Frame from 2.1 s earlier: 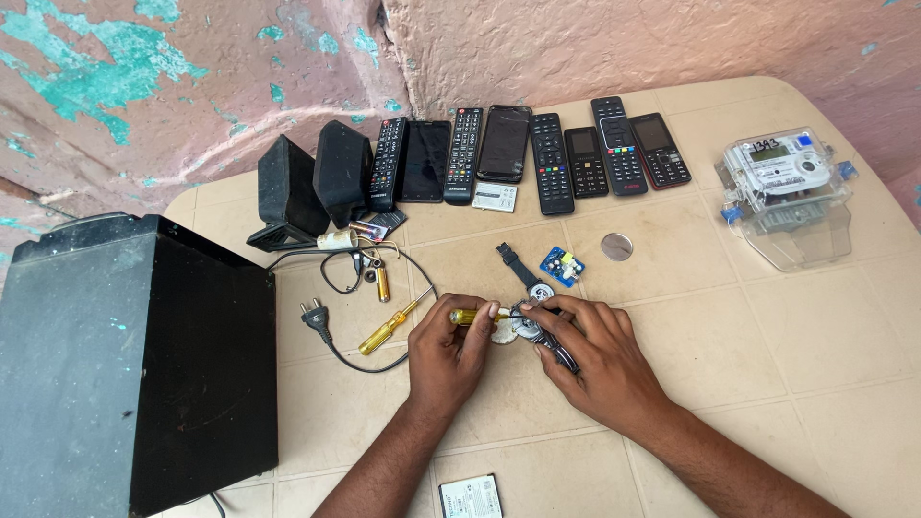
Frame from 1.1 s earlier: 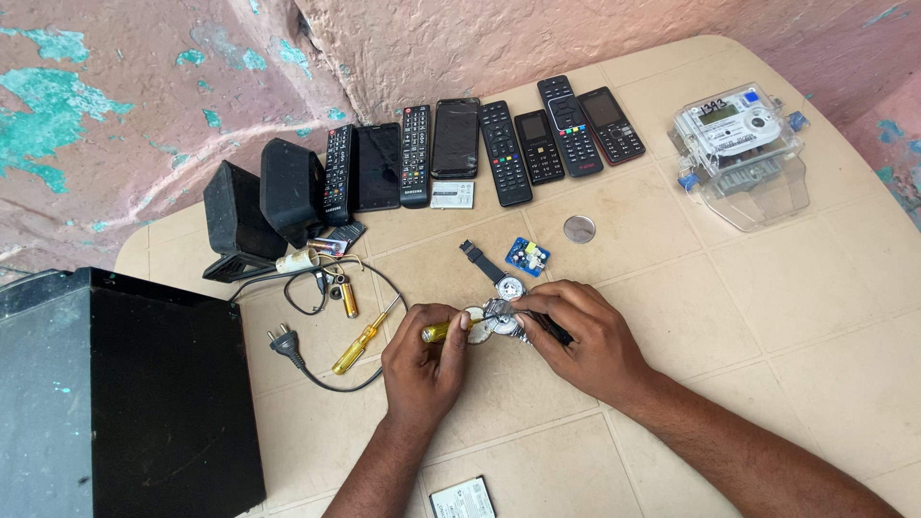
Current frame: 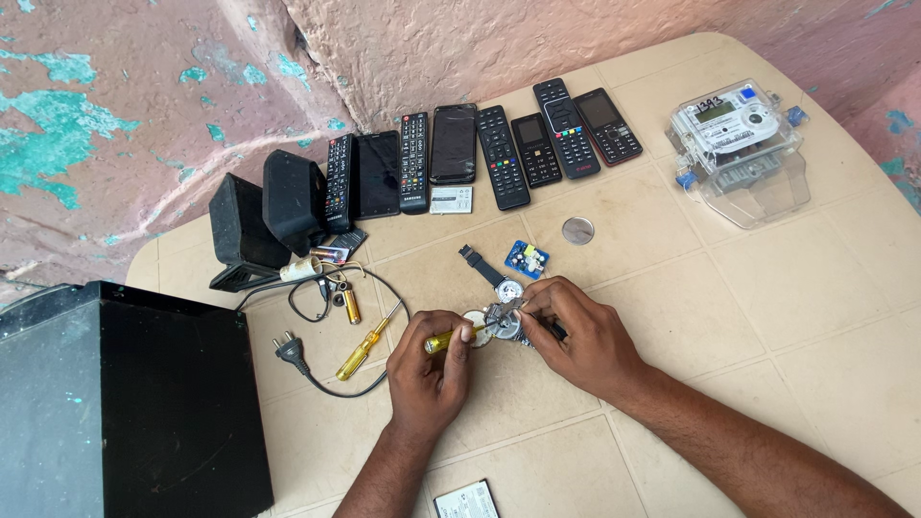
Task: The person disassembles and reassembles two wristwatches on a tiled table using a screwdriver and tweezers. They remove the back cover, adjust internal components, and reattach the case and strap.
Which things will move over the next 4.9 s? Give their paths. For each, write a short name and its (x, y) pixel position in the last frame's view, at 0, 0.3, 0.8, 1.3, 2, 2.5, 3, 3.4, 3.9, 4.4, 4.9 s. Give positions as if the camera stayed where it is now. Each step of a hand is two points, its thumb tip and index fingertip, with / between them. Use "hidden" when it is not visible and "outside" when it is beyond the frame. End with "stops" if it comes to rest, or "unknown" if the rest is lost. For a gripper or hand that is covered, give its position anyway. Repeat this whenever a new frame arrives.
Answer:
silver metal-band wristwatch: (505, 325) (505, 326) (503, 326) (506, 324) (505, 330) (512, 344) (527, 367) (527, 353) (531, 347) (543, 342) (543, 353)
yellow-handled screwdriver: (455, 337) (456, 337) (459, 343) (442, 335) (442, 292) stops
left hand: (466, 329)/(464, 327) (467, 329)/(465, 327) (473, 333)/(468, 329) (449, 323)/(452, 324) (425, 300)/(397, 283) (460, 294)/(453, 274) (536, 264)/(514, 234) (556, 276)/(565, 227) (535, 263)/(535, 239) (524, 360)/(524, 329) (526, 363)/(516, 320)
right hand: (525, 318)/(533, 307) (523, 320)/(536, 313) (522, 322)/(534, 314) (522, 325)/(533, 316) (521, 328)/(532, 312) (536, 361)/(543, 349) (546, 380)/(557, 373) (540, 350)/(549, 330) (550, 334)/(550, 314) (559, 326)/(563, 301) (564, 313)/(551, 295)

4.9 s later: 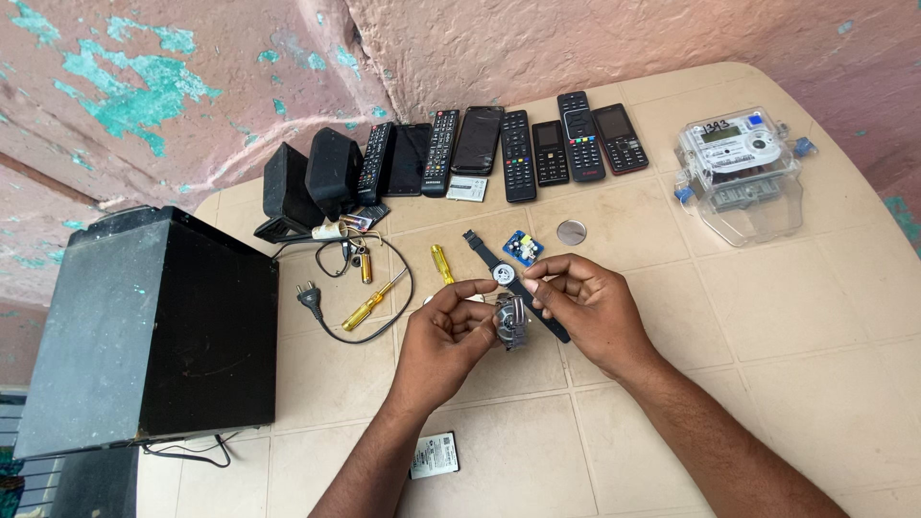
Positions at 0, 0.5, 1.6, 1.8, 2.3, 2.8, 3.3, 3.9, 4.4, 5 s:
silver metal-band wristwatch: (511, 321) (503, 299) (508, 285) (506, 286) (506, 286) (512, 291) (520, 292) (516, 300) (523, 290) (525, 301)
round metal watch back cover: (571, 232) (571, 232) (571, 232) (571, 232) (571, 232) (571, 232) (571, 232) (571, 232) (571, 232) (538, 258)
left hand: (494, 325)/(493, 290) (486, 312)/(481, 279) (487, 301)/(479, 270) (488, 300)/(480, 272) (487, 300)/(478, 271) (496, 307)/(486, 275) (504, 316)/(494, 283) (499, 314)/(491, 281) (489, 242)/(483, 220) (575, 233)/(570, 225)
right hand: (535, 288)/(527, 272) (516, 321)/(525, 278) (530, 309)/(521, 282) (531, 306)/(520, 279) (529, 309)/(519, 281) (528, 308)/(531, 264) (527, 304)/(521, 280) (528, 298)/(518, 283) (535, 284)/(525, 276) (537, 287)/(525, 284)

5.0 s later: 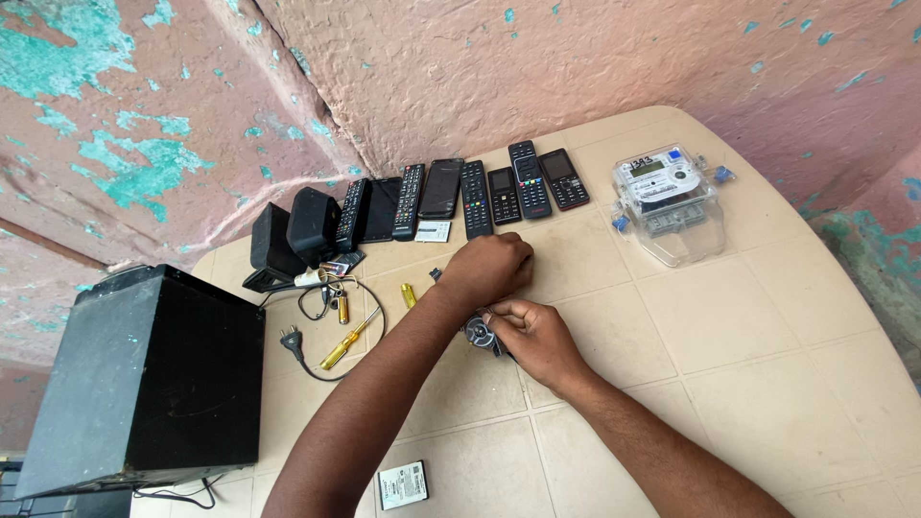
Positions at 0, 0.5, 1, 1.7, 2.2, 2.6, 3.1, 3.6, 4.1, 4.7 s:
silver metal-band wristwatch: (481, 331) (479, 315) (467, 315) (468, 322) (467, 325) (480, 327) (474, 327) stops
round metal watch back cover: (487, 289) (459, 314) (462, 322) (463, 325) (466, 331) (478, 333) (472, 333) (469, 336) (469, 326) (467, 329)
left hand: (525, 265)/(522, 259) (451, 320)/(447, 306) (462, 334)/(446, 320) (458, 335)/(446, 315) (460, 339)/(453, 320) (465, 339)/(461, 323) (462, 339)/(461, 329) (460, 337)/(459, 329) (462, 338)/(461, 324) (459, 338)/(452, 325)
right hand: (489, 317)/(481, 315) (490, 310)/(487, 303) (483, 319)/(483, 312) (482, 338)/(486, 320) (480, 329)/(480, 313) (492, 333)/(492, 316) stops

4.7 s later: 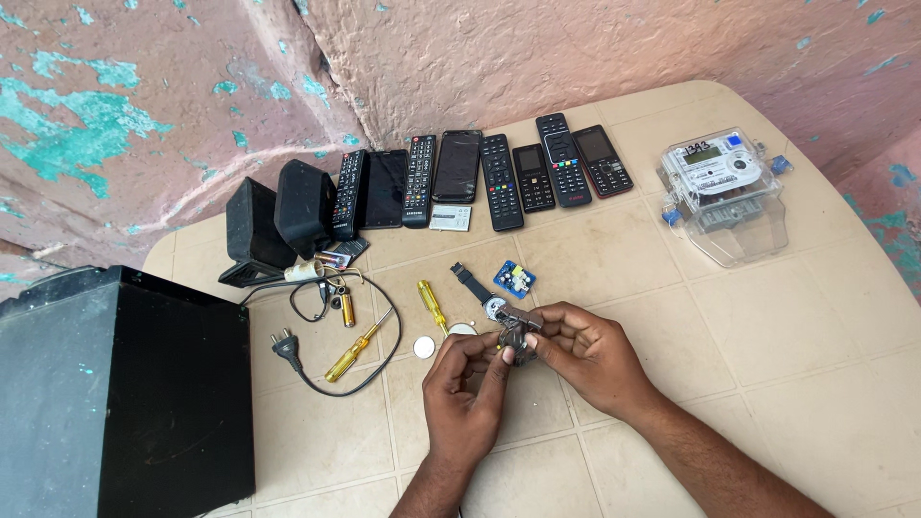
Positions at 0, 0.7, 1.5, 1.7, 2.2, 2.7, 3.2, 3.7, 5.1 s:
silver metal-band wristwatch: (517, 337) (520, 333) (510, 329) (509, 326) (511, 333) (528, 355) (514, 331) stops
left hand: (509, 356)/(500, 340) (510, 354)/(505, 338) (491, 347)/(478, 325) (481, 339)/(487, 325) (490, 341)/(484, 313) (516, 357)/(520, 329) (497, 343)/(499, 318) (493, 340)/(491, 312) (496, 344)/(492, 315)
right hand: (536, 343)/(526, 320) (533, 339)/(525, 318) (531, 343)/(516, 328) (532, 342)/(517, 329) (533, 344)/(520, 336) (545, 353)/(533, 344) (550, 324)/(548, 306) (536, 335)/(526, 317) (539, 331)/(531, 318)

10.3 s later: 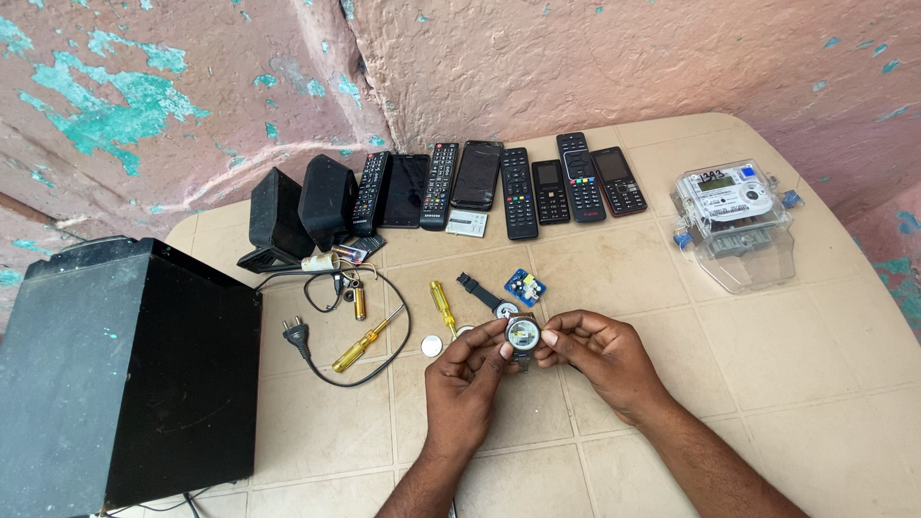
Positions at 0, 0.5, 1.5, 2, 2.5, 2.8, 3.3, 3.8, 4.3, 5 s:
silver metal-band wristwatch: (522, 335) (521, 336) (529, 348) (531, 335) (597, 285) (652, 255) (662, 258) (645, 271) (645, 271) (639, 260)
left hand: (506, 350)/(506, 322) (505, 350)/(505, 323) (506, 360)/(510, 336) (513, 352)/(512, 324) (526, 357)/(526, 327) (523, 353)/(527, 329) (518, 346)/(522, 325) (432, 332)/(430, 314) (453, 341)/(442, 325) (450, 339)/(438, 323)
right hand: (554, 337)/(543, 330) (554, 334)/(542, 332) (560, 344)/(538, 347) (560, 333)/(537, 325) (624, 284)/(603, 273) (669, 253)/(663, 238) (674, 261)/(672, 246) (551, 365)/(546, 362) (622, 294)/(651, 255) (658, 265)/(686, 243)

